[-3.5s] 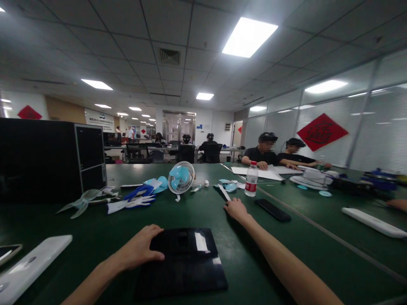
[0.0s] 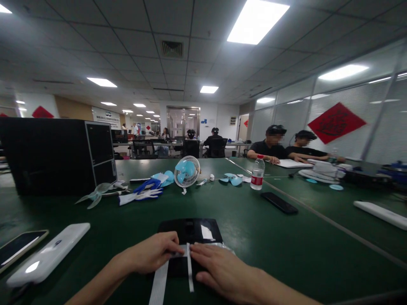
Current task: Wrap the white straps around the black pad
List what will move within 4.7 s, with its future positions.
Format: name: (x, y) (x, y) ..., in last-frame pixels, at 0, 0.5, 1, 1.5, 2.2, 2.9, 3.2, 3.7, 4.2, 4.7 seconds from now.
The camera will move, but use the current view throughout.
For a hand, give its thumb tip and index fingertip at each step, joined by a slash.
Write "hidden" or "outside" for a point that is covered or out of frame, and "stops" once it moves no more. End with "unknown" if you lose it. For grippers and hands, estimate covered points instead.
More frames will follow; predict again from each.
glossy black pad: (190, 246) (190, 246) (189, 247) (213, 228) (263, 213) (264, 211) (264, 211) (264, 211) (258, 211) (233, 229)
silver strip with white straps: (195, 250) (194, 249) (195, 249) (210, 223) (250, 208) (251, 207) (241, 182) (225, 189) stops
left hand: (171, 257)/(186, 259) (167, 255)/(174, 258) (154, 220)/(158, 220) (145, 220)/(147, 219) (148, 226)/(151, 225) (150, 227)/(152, 224) (151, 228)/(153, 226) (152, 231)/(155, 225) (152, 231)/(155, 225) (157, 228)/(158, 222)
right hand: (200, 280)/(187, 253) (223, 264)/(211, 253) (190, 229)/(186, 223) (212, 207)/(209, 206) (260, 200)/(263, 202) (265, 218)/(268, 220) (258, 194)/(260, 198) (235, 189)/(233, 191) (262, 203)/(263, 201) (236, 217)/(236, 215)

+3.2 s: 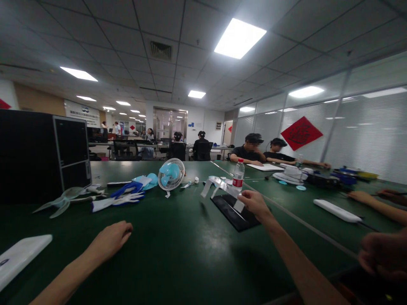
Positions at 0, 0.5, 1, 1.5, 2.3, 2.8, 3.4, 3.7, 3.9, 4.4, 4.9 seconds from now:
glossy black pad: (237, 211) (237, 211) (236, 211) (213, 229) (169, 254) stops
silver strip with white straps: (222, 184) (208, 191) (209, 191) (209, 191) (207, 191) (212, 182) (174, 197) (168, 204) (172, 219) (173, 258) (173, 259)
left hand: (128, 235)/(132, 233) (129, 238)/(133, 232) (130, 239)/(133, 232) (135, 234)/(137, 228) (151, 250)/(152, 226) (151, 250)/(152, 226) (136, 208)/(137, 197) (139, 212)/(141, 214) (142, 221)/(141, 230) (143, 264)/(137, 271) (146, 267)/(161, 268)
right hand: (237, 195)/(238, 199) (217, 190)/(215, 192) (241, 203)/(242, 201) (217, 217)/(217, 216) (206, 201)/(210, 202) (215, 190)/(216, 189) (203, 201)/(197, 201) (197, 208)/(192, 206) (199, 220)/(195, 215) (201, 253)/(196, 250) (198, 254)/(191, 252)

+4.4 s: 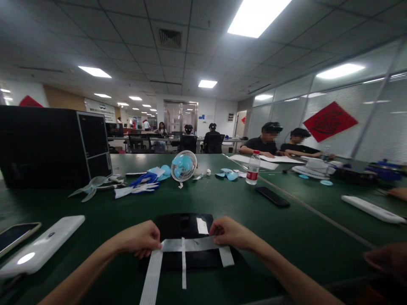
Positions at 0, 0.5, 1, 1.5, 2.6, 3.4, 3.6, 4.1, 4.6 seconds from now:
glossy black pad: (184, 241) (184, 241) (184, 241) (184, 241) (185, 242) (254, 205) (258, 206) stops
silver strip with white straps: (189, 244) (189, 245) (189, 244) (189, 244) (190, 244) (244, 198) (246, 200) (248, 201) (248, 195)
left hand: (162, 247)/(156, 252) (165, 249)/(179, 252) (165, 248)/(177, 254) (164, 249)/(178, 252) (158, 219)/(164, 220) (147, 221)/(150, 218) (147, 221)/(149, 218) (149, 221)/(151, 218) (150, 222)/(152, 219)
right hand: (216, 241)/(211, 238) (213, 242)/(206, 240) (189, 293)/(177, 261) (202, 279)/(192, 248) (185, 224)/(183, 219) (257, 195)/(258, 197) (259, 197)/(261, 197) (258, 207)/(267, 218) (262, 202)/(262, 203)

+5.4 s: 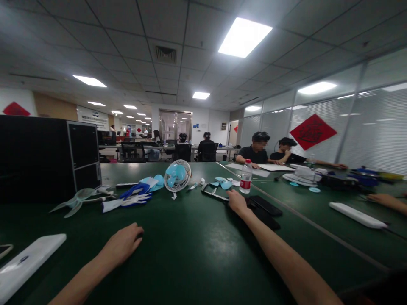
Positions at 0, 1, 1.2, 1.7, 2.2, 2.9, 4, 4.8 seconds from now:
glossy black pad: (256, 213) (258, 190) (226, 200) (176, 261) (177, 260) (177, 256) stops
silver strip with white straps: (216, 196) (195, 197) (195, 197) (195, 197) (197, 195) (216, 177) (181, 229) (182, 258)
left hand: (140, 240)/(143, 235) (142, 238)/(145, 234) (147, 230)/(148, 225) (159, 253)/(159, 229) (158, 259)/(160, 230) (159, 253)/(159, 228) (151, 234)/(152, 237) (153, 264)/(159, 258)
right hand: (233, 198)/(230, 196) (258, 178)/(261, 177) (229, 185)/(229, 184) (172, 238)/(172, 234) (202, 202)/(201, 202) (231, 188)/(229, 189) (209, 226)/(209, 227) (210, 258)/(210, 250)

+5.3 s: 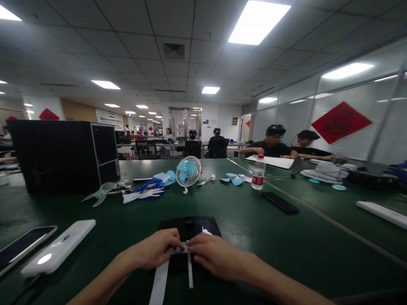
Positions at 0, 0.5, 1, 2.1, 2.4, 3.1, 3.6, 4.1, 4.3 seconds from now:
glossy black pad: (190, 243) (190, 243) (190, 243) (228, 215) (266, 214) stops
silver strip with white straps: (194, 247) (196, 246) (196, 248) (221, 213) (255, 208) (254, 210) (256, 211) (240, 184) (241, 169)
left hand: (173, 251)/(186, 254) (178, 252)/(187, 256) (175, 253)/(182, 258) (150, 225)/(151, 219) (154, 229)/(154, 222) (154, 230)/(155, 224) stops
right hand: (198, 256)/(188, 253) (198, 296)/(186, 259) (221, 275)/(207, 252) (225, 202)/(224, 201) (266, 204)/(266, 204) (269, 205)/(276, 212) (271, 224)/(273, 226) (255, 195)/(257, 198) (242, 178)/(241, 179)

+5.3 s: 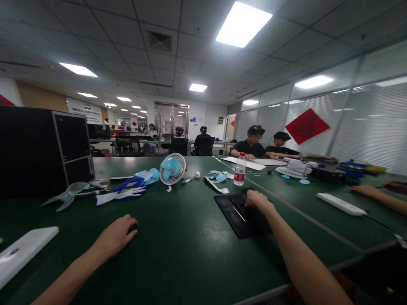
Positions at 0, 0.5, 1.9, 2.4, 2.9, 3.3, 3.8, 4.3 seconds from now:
glossy black pad: (208, 227) (188, 236) (169, 243) stops
silver strip with white straps: (212, 185) (212, 185) (216, 174) (165, 200) (170, 231) (172, 247) stops
left hand: (135, 233)/(137, 226) (149, 229)/(149, 219) (152, 234)/(152, 215) (134, 197)/(136, 191) (144, 231)/(138, 240) (146, 252)/(137, 260) (149, 253)/(159, 257) (151, 253)/(159, 258)

